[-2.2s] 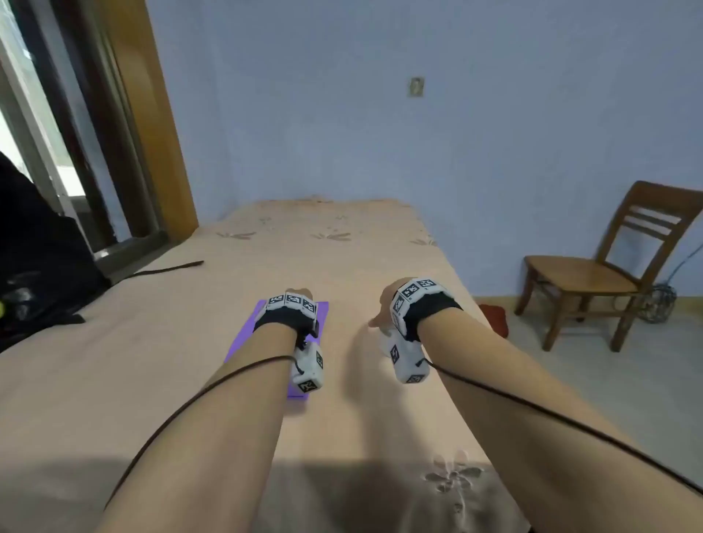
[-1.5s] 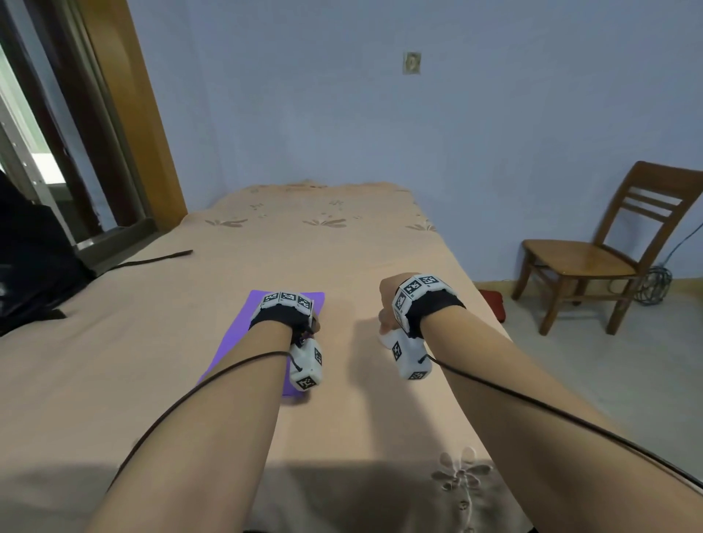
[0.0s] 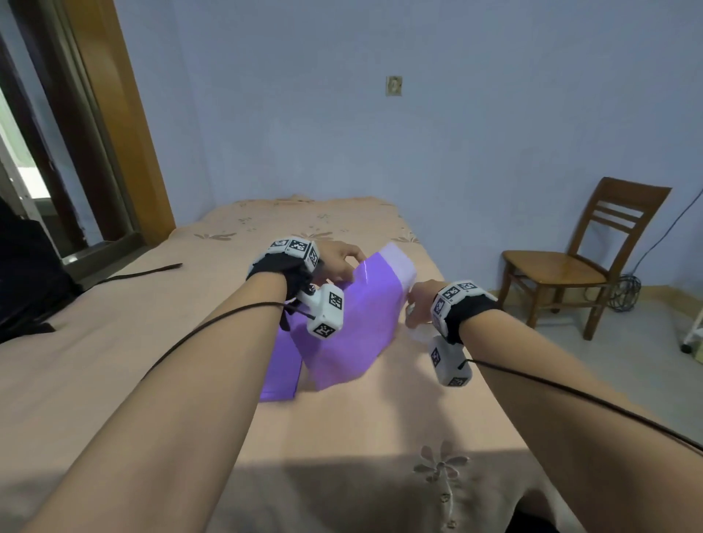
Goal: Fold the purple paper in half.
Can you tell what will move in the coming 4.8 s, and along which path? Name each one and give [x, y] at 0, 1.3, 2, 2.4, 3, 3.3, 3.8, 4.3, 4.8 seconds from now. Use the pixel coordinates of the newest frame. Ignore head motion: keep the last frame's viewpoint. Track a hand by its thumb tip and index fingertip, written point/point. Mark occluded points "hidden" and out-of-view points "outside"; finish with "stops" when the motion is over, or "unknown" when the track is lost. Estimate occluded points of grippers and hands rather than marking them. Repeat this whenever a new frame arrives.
purple plastic mailer bag: [354, 321] [348, 367] [345, 359] [347, 357] [342, 358] [340, 355] [344, 357] [340, 358] [358, 384]
small white round object: [422, 331] [421, 343] [422, 342] [412, 346] [403, 344] [399, 343] [392, 341] stops
left hand: [347, 283]/[361, 275] [401, 365]/[385, 357] [390, 343]/[384, 346] [392, 334]/[383, 338] [385, 335]/[377, 338] [379, 332]/[373, 337] [370, 312]/[374, 311] [375, 333]/[380, 318] [360, 327]/[373, 326]
right hand: [408, 325]/[417, 316] [410, 357]/[424, 332] [421, 357]/[415, 323] [401, 362]/[424, 346] [395, 349]/[403, 351] [385, 353]/[387, 352] [404, 345]/[406, 340] [396, 350]/[415, 346] [394, 317]/[403, 314]

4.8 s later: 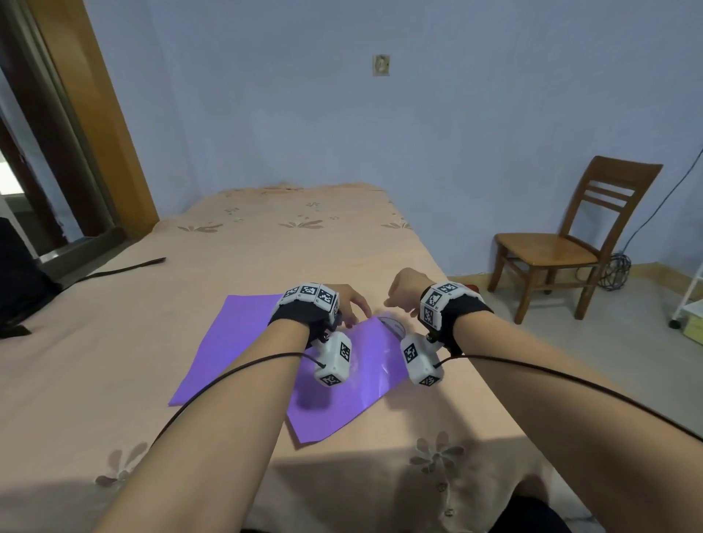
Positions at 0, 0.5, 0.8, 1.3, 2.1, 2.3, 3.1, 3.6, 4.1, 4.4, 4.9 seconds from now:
purple plastic mailer bag: [351, 377] [357, 384] [352, 380] [358, 376] [385, 369] [385, 372] [383, 362] [374, 289] [376, 262] [371, 265] [375, 277]
left hand: [351, 318]/[365, 316] [364, 321]/[369, 321] [367, 308]/[373, 311] [357, 314]/[376, 308] [336, 330]/[347, 320] [330, 337]/[336, 332] [332, 325]/[328, 303] [327, 261]/[322, 257] [323, 231]/[322, 230] [320, 233]/[322, 234] [319, 234]/[323, 237]
right hand: [386, 306]/[395, 303] [399, 337]/[401, 330] [391, 323]/[396, 327] [388, 318]/[408, 359] [422, 321]/[418, 318] [408, 324]/[400, 322] [417, 318]/[414, 307] [416, 251]/[419, 244] [420, 217]/[421, 214] [422, 225]/[420, 225] [423, 225]/[422, 225]

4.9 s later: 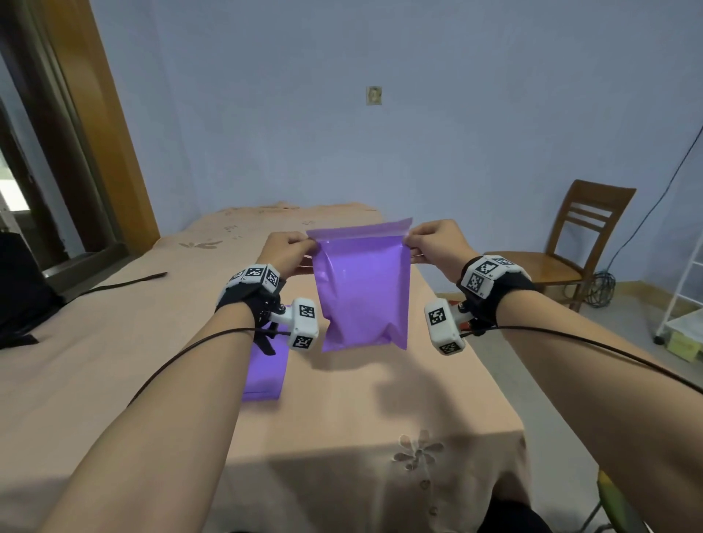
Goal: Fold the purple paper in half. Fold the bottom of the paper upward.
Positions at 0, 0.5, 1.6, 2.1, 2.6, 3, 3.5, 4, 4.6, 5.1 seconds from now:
purple plastic mailer bag: [364, 288] [366, 317] [362, 348] [373, 353] [376, 372] [368, 370] [367, 367] [368, 362] stops
left hand: [314, 250]/[317, 252] [313, 283]/[306, 277] [354, 341]/[332, 342] [338, 334]/[326, 338] [342, 329]/[337, 332] [329, 342]/[325, 340] [331, 374]/[317, 354] [332, 390]/[325, 380] [339, 395]/[338, 387] [331, 401]/[321, 396]
right hand: [407, 242]/[405, 242] [409, 271]/[415, 270] [369, 335]/[375, 328] [371, 319]/[378, 317] [384, 326]/[386, 324] [390, 320]/[393, 322] [417, 374]/[417, 365] [433, 381]/[423, 384] [423, 393]/[417, 389] [426, 395]/[418, 385]

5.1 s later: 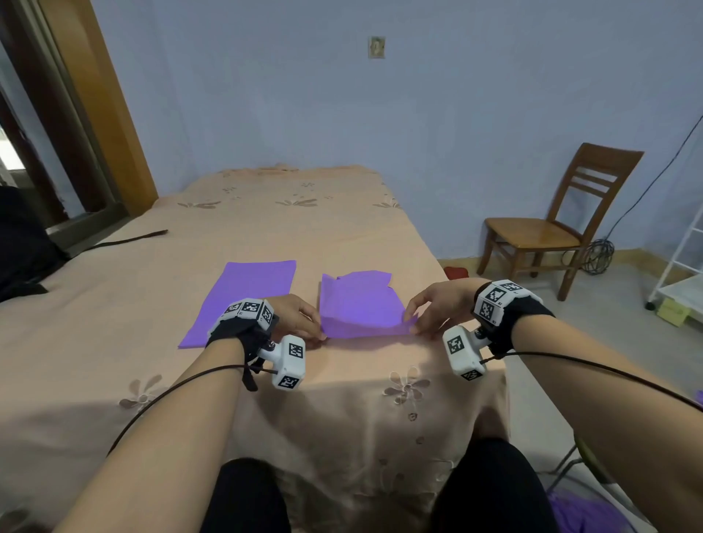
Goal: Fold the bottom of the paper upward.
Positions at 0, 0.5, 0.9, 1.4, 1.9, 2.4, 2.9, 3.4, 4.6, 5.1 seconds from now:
left hand: [327, 343]/[318, 338] [322, 341]/[318, 336] [334, 325]/[326, 331] [335, 337]/[316, 342] [334, 331]/[313, 339] [331, 334]/[315, 342] [327, 333]/[314, 343] [328, 336]/[315, 345] [313, 343]/[313, 335] unknown
right hand: [416, 338]/[409, 330] [406, 324]/[409, 327] [404, 319]/[415, 320] [410, 324]/[412, 320] [400, 323]/[413, 323] [407, 323]/[413, 323] [411, 326]/[416, 324] [408, 323]/[416, 325] [325, 322]/[329, 318] [333, 313]/[331, 318]

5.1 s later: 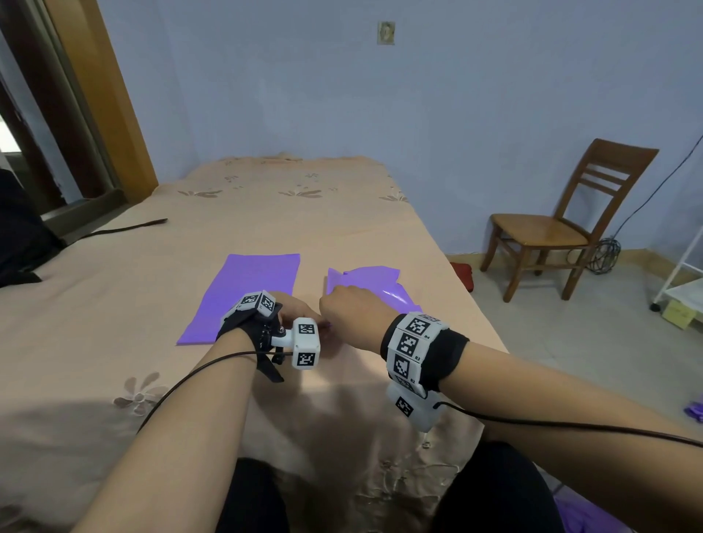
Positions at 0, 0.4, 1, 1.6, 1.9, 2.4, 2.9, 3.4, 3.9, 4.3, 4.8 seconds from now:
right hand: [341, 313]/[338, 317] [340, 312]/[340, 318] [334, 316]/[344, 317] [336, 320]/[342, 323] [333, 320]/[341, 321] [342, 321]/[354, 318] [341, 314]/[354, 313] [363, 314]/[367, 323] [375, 316]/[376, 324] [390, 314]/[385, 322] [417, 309]/[411, 317]

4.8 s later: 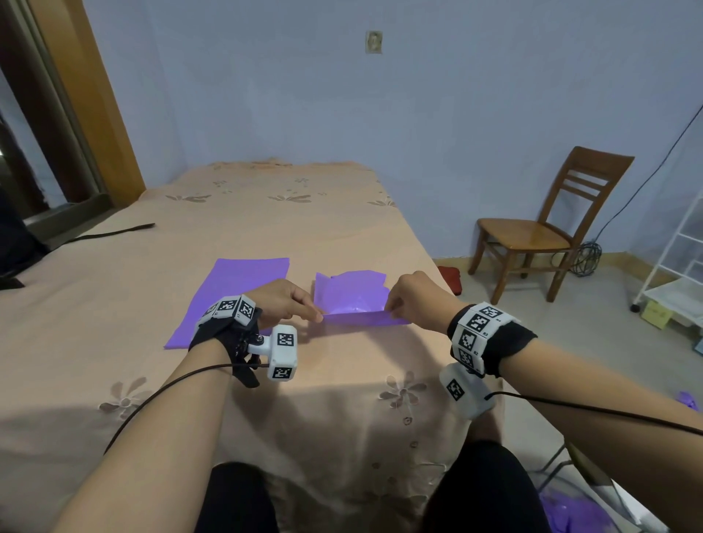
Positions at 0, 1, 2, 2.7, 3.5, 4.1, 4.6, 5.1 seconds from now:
left hand: [321, 322]/[314, 322] [322, 325]/[316, 325] [322, 329]/[315, 327] [319, 324]/[318, 323] [312, 321]/[310, 319] [308, 327]/[309, 326] [321, 316]/[309, 318] [319, 315]/[312, 299]
right hand: [403, 310]/[397, 318] [424, 311]/[406, 318] [425, 306]/[403, 294] [322, 321]/[340, 321] [371, 315]/[373, 317] [421, 301]/[422, 302] [385, 317]/[380, 317] [382, 317]/[377, 317]

